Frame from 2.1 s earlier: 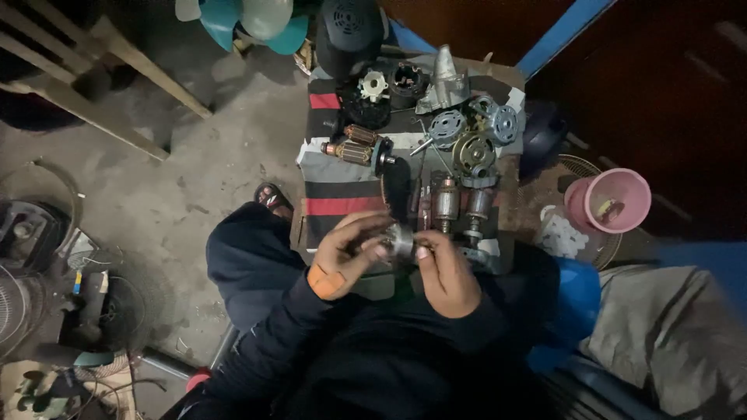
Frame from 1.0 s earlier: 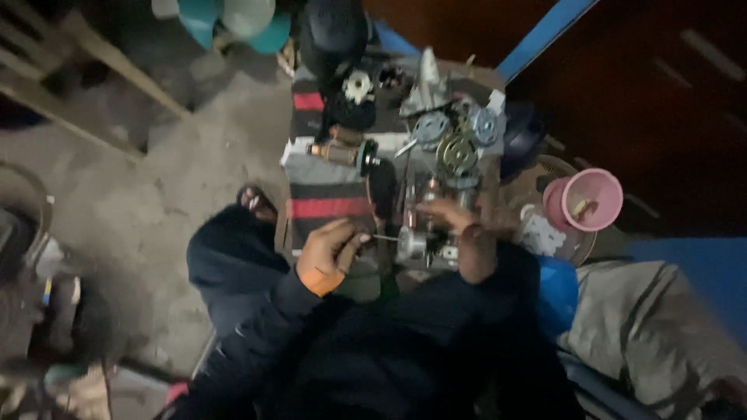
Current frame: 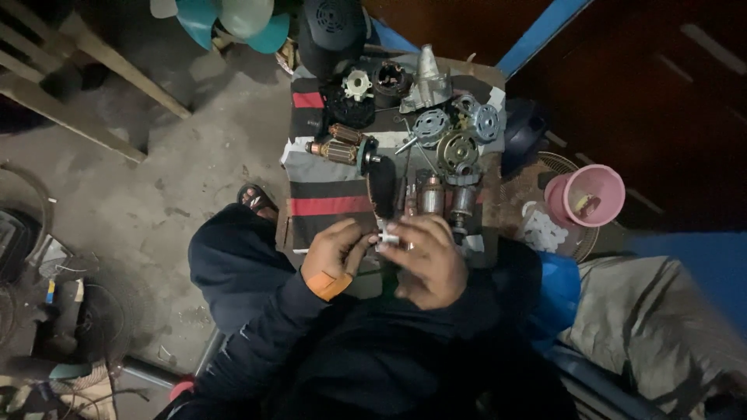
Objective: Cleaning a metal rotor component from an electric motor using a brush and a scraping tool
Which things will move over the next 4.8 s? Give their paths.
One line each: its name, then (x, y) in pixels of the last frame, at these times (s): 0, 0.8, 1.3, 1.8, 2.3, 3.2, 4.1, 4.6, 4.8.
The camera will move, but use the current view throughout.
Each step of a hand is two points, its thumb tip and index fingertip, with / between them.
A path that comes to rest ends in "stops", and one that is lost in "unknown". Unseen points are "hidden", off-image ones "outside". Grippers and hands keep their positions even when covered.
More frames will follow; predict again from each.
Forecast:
silver cylindrical rotor with shaft: (391, 236) (413, 237) (409, 238) (415, 245) (399, 234) (410, 250) (404, 234) (397, 233) (397, 238)
left hand: (372, 241)/(375, 229) (366, 234)/(369, 229) (370, 231)/(371, 228) (366, 246)/(367, 242) (368, 233)/(376, 224) (365, 244)/(365, 246) (370, 234)/(375, 236) (387, 244)/(382, 209) (385, 250)/(387, 220)
right hand: (406, 292)/(390, 241) (464, 237)/(413, 213) (396, 263)/(403, 224) (449, 230)/(437, 210) (462, 244)/(420, 212) (467, 212)/(430, 205) (397, 257)/(401, 215) (391, 252)/(394, 215) (411, 249)/(407, 219)

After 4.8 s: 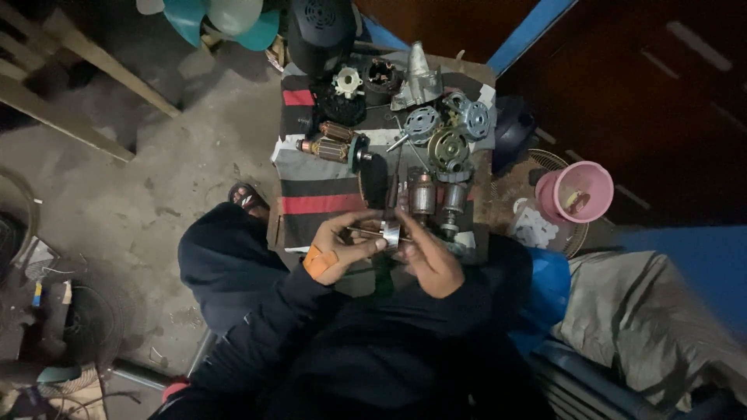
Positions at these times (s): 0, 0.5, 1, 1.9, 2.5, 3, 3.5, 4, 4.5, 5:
silver cylindrical rotor with shaft: (391, 233) (394, 235) (406, 235) (401, 227) (376, 236) (360, 226) (370, 231) (352, 214) stops
thin metal pick: hidden hidden hidden hidden hidden hidden (407, 225) (381, 227) (368, 217) (358, 216)
left hand: (379, 245)/(381, 216) (386, 252)/(392, 219) (346, 204)/(350, 199) (345, 209)/(342, 186) (382, 260)/(379, 222) (362, 242)/(358, 207) (381, 250)/(369, 215) (354, 231)/(347, 205) (354, 227)/(343, 201) (350, 224)/(344, 200)
right hand: (405, 245)/(401, 214) (410, 231)/(408, 235) (425, 233)/(420, 225) (415, 228)/(414, 226) (411, 235)/(409, 236) (447, 221)/(433, 225) (436, 236)/(431, 232) (393, 234)/(395, 231) (377, 227)/(373, 215) (360, 222)/(355, 213)

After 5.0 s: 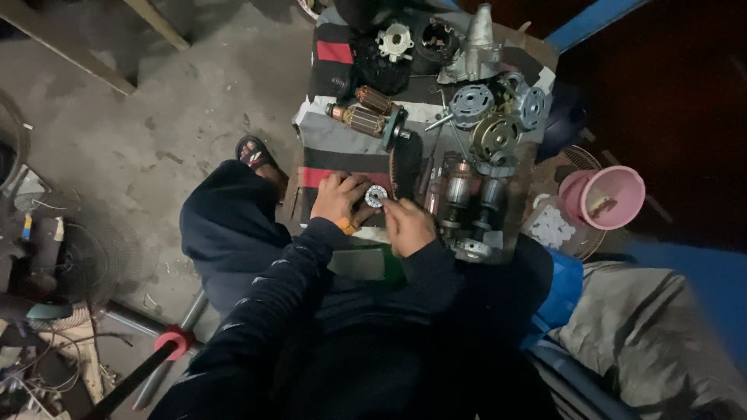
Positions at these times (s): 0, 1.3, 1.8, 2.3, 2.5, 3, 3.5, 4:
right hand: (387, 211)/(382, 199) (384, 214)/(381, 204) (385, 214)/(383, 202) (384, 217)/(379, 204) (385, 212)/(380, 202) (380, 200)/(379, 191) stops

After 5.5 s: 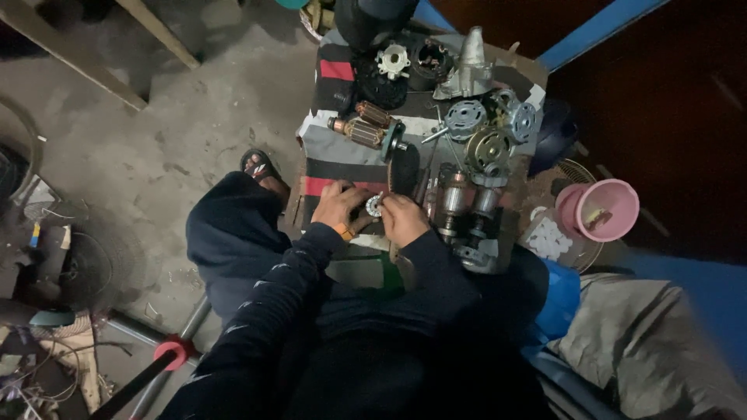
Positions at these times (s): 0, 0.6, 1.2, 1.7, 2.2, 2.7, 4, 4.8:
silver cylindrical rotor with shaft: (376, 207) (376, 206) (376, 204) (371, 195) (371, 196) (370, 196) (388, 175) (402, 133)
wooden brush with black bristles: (404, 175) (404, 175) (404, 175) (402, 183) (385, 204) (393, 213) (438, 222) (436, 220)
left hand: (369, 219)/(372, 192) (370, 220)/(369, 194) (376, 217)/(369, 190) (370, 210)/(365, 181) (363, 214)/(363, 185) (364, 210)/(362, 187) (385, 192)/(381, 158) (413, 114)/(416, 106)
right hand: (382, 208)/(384, 206) (383, 204)/(381, 198) (432, 176)/(442, 180) (402, 219)/(423, 197) (405, 225)/(409, 208) (410, 230)/(413, 211) (444, 246)/(443, 237) (442, 248)/(433, 237)

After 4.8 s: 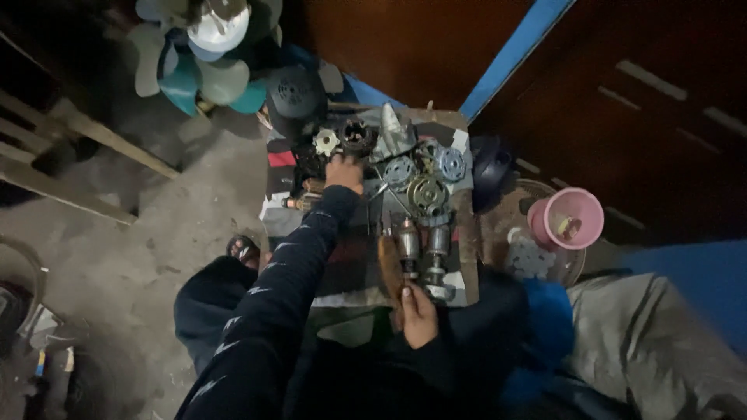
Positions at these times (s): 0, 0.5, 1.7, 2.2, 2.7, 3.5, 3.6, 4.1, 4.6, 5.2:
silver cylindrical rotor with shaft: (345, 200) (348, 178) stops
wooden brush with black bristles: (390, 268) (402, 264) (421, 268) (417, 270) (417, 268) (451, 250) (452, 250) (451, 248) (448, 252) (448, 263)
flat greenish scraper blade: hidden hidden hidden hidden hidden (343, 249) (343, 250) (346, 249) (335, 242) (371, 212)
left hand: (357, 180)/(358, 172) (381, 198)/(379, 192) (373, 196)/(372, 180) (387, 212)/(394, 204) (380, 197)/(380, 180) (334, 249)/(339, 242) (335, 250)/(338, 242) (334, 248)/(338, 242) (338, 248)/(339, 243) (367, 196)/(370, 176)
right hand: (406, 292)/(398, 284) (414, 292)/(405, 283) (428, 295)/(418, 287) (426, 296)/(418, 285) (427, 298)/(418, 288) (398, 267)/(394, 260) (398, 269)/(394, 261) (395, 267)/(390, 263) (401, 273)/(399, 262) (410, 282)/(408, 280)

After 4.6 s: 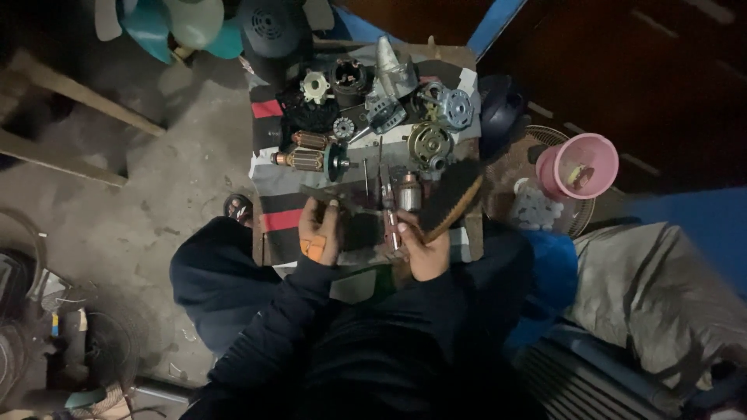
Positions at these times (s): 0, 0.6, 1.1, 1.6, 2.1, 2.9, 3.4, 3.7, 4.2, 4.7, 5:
wooden brush with black bristles: (452, 204) (452, 215) (447, 219) (434, 215) (438, 213) (420, 191) (413, 201) (397, 236) (357, 271) (367, 256) (372, 264)
silver motor end cover with protruding rod: (385, 114) (385, 114) (385, 114) (385, 114) (391, 126) (367, 253) (332, 278) (335, 276) (337, 275) (336, 254) (342, 273)
flat greenish scraper blade: (330, 197) (369, 164) (394, 143) stops
left hand: (334, 204)/(335, 197) (364, 145)/(367, 123) (363, 187)/(364, 181) (365, 150)/(362, 136) (364, 149)/(363, 133) (334, 256)/(346, 261) (308, 239)/(356, 253) (311, 241)/(362, 260) (327, 236)/(351, 244) (320, 230)/(341, 235) (335, 250)/(350, 242)
right hand: (401, 227)/(400, 216) (412, 236)/(410, 234) (410, 240)/(413, 237) (403, 243)/(411, 235) (415, 247)/(425, 232) (385, 233)/(392, 212) (411, 220)/(411, 192) (412, 225)/(406, 209) (377, 238)/(405, 217) (384, 238)/(404, 221) (379, 253)/(395, 235)

